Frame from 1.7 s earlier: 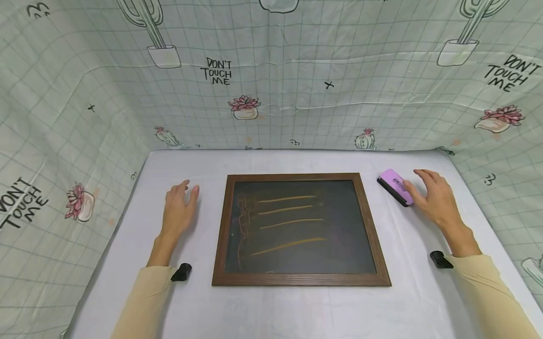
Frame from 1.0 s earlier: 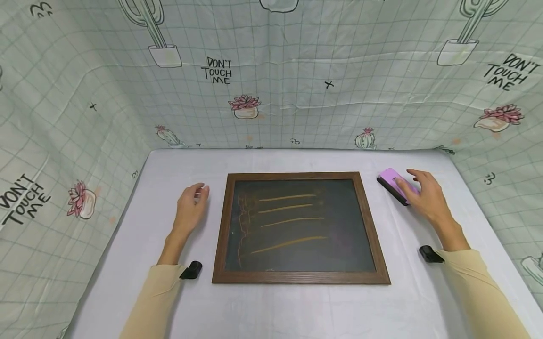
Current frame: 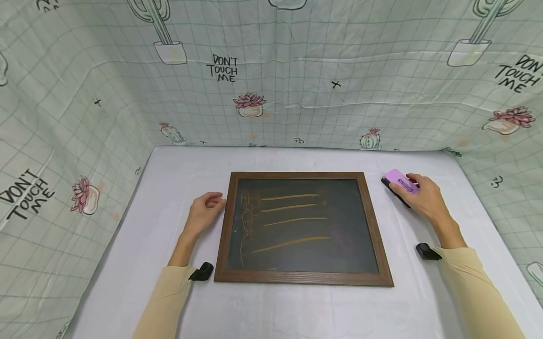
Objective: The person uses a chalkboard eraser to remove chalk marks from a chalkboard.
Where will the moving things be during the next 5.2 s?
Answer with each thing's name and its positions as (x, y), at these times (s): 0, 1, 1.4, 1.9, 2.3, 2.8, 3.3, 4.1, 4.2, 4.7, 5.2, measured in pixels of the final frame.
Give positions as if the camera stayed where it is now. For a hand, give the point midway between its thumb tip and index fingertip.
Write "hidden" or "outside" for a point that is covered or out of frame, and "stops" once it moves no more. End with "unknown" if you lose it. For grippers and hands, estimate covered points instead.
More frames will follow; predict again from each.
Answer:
purple chalkboard eraser: (400, 186) (400, 186) (400, 186) (399, 185) (398, 184) (388, 181) (376, 181) (355, 187) (352, 188) (342, 191) (338, 192)
right hand: (399, 180) (398, 182) (398, 182) (397, 182) (396, 182) (387, 181) (374, 182) (353, 187) (350, 188) (339, 192) (335, 193)

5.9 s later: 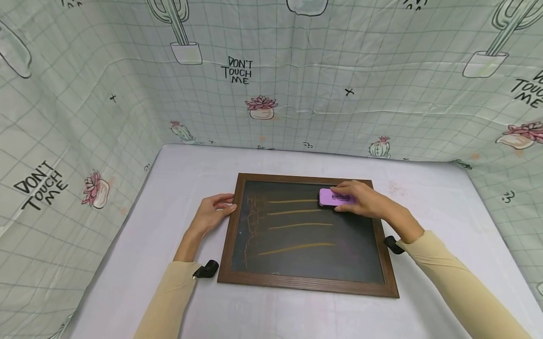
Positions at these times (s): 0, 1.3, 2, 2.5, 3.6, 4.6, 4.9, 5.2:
purple chalkboard eraser: (338, 198) (315, 198) (301, 198) (291, 199) (284, 201) (306, 197) (314, 197) (322, 197)
right hand: (334, 198) (313, 198) (299, 199) (289, 200) (283, 201) (304, 199) (312, 198) (319, 198)

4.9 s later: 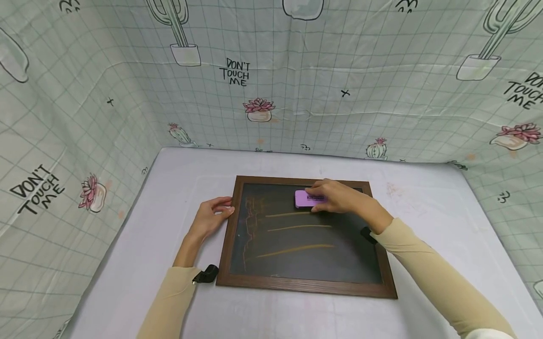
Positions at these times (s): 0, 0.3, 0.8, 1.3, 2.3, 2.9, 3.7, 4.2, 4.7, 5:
purple chalkboard eraser: (312, 199) (320, 199) (332, 200) (341, 200) (346, 213) (343, 212) (332, 211) (326, 211) (317, 210) (312, 211)
right hand: (310, 200) (317, 199) (330, 201) (338, 202) (343, 213) (339, 213) (330, 213) (323, 212) (315, 212) (310, 212)

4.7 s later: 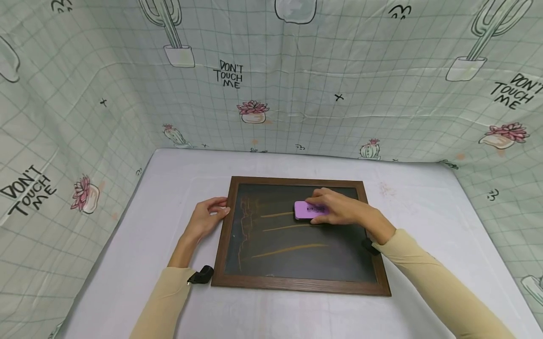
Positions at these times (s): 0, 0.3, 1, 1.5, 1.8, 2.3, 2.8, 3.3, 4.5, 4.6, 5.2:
purple chalkboard eraser: (312, 210) (307, 210) (294, 210) (284, 211) (277, 212) (274, 213) (285, 212) (296, 211) (328, 210) (330, 210) (343, 214)
right hand: (310, 211) (305, 212) (292, 212) (282, 213) (275, 214) (273, 215) (282, 214) (294, 212) (325, 211) (328, 211) (340, 216)

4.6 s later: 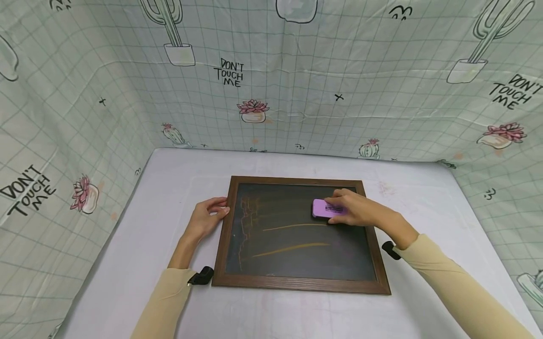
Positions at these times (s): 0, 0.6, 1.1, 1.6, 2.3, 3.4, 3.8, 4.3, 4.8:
purple chalkboard eraser: (330, 209) (343, 213) (351, 221) (350, 226) (340, 225) (320, 225) (312, 224) (301, 225) (292, 226)
right hand: (327, 211) (339, 215) (347, 222) (345, 227) (337, 226) (317, 226) (310, 226) (299, 226) (291, 227)

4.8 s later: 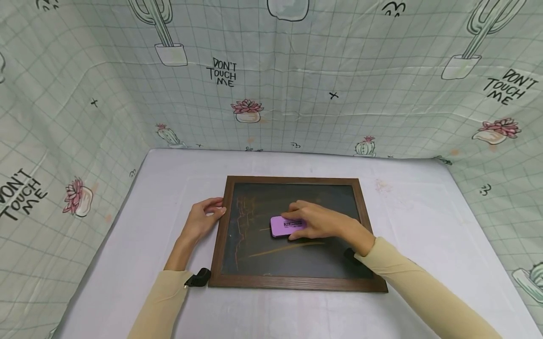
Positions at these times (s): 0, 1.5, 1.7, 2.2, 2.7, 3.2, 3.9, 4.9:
purple chalkboard eraser: (288, 226) (278, 227) (283, 226) (296, 225) (312, 224) (330, 224) (349, 231) (347, 242)
right hand: (287, 227) (278, 228) (282, 228) (295, 226) (311, 225) (328, 226) (345, 232) (342, 243)

